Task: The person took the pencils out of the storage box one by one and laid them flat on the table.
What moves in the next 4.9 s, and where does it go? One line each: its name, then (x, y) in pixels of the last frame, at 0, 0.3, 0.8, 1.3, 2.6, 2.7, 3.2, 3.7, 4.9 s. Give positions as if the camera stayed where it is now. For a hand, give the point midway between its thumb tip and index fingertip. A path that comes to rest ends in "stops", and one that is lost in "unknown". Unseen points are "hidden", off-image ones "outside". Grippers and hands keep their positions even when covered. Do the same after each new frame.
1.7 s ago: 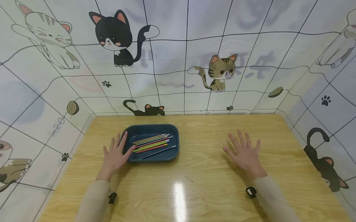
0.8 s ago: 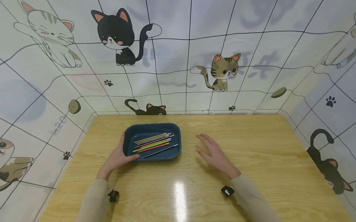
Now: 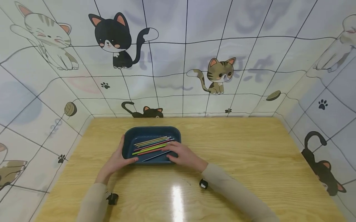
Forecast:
right hand: (167, 154) (162, 156) (162, 157) (161, 156) (156, 152) (155, 152) (154, 153) stops

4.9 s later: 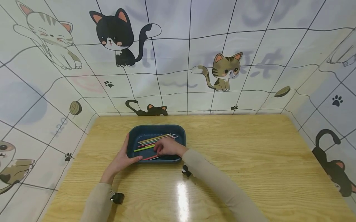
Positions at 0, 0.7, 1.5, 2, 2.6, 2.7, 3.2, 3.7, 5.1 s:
red-orange pencil: (157, 155) (154, 153) (154, 147) (167, 142) (184, 140) (187, 139) (207, 137) (213, 138) (213, 131)
right hand: (158, 153) (157, 152) (157, 146) (169, 140) (188, 137) (193, 137) (211, 135) (216, 137) (217, 132)

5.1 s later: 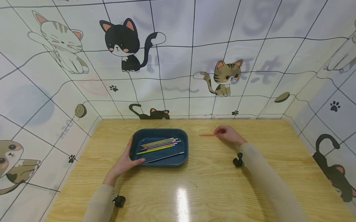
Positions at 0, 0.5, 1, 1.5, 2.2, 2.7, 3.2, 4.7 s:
dark blue pencil: (165, 158) (165, 158) (165, 158) (165, 158) (165, 158) (164, 158) (164, 158) (154, 151)
right hand: (218, 135) (218, 134) (204, 138) (179, 150) (162, 158) (162, 159) (163, 159) (158, 153)

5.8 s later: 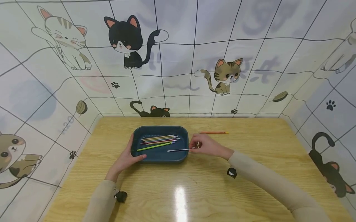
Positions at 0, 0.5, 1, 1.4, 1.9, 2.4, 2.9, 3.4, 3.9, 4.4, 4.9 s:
dark blue pencil: (188, 150) (203, 150) (219, 146) (220, 141) (217, 139) stops
right hand: (192, 151) (207, 151) (220, 146) (220, 141) (216, 139) (215, 139) (216, 137) (215, 135) (200, 139) (186, 141) (170, 144)

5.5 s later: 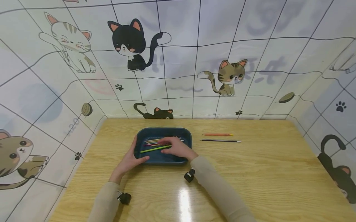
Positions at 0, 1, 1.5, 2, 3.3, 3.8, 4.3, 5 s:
lime green pencil: (159, 148) (159, 148) (160, 152) (161, 153) (161, 145) (165, 141) (174, 139) (194, 140)
right hand: (161, 148) (163, 148) (164, 150) (166, 150) (165, 145) (172, 141) (182, 141) (203, 142)

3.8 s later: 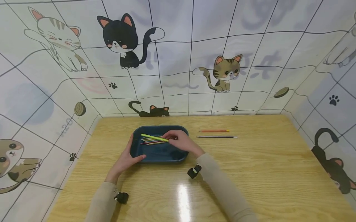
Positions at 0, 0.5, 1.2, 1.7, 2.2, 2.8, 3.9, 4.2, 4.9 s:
lime green pencil: (161, 139) (170, 137) (191, 137) (205, 140) (215, 140) (217, 142) (217, 141) (217, 140) (216, 137)
right hand: (168, 140) (179, 139) (199, 139) (213, 141) (224, 141) (224, 141) (224, 141) (223, 140) (220, 136)

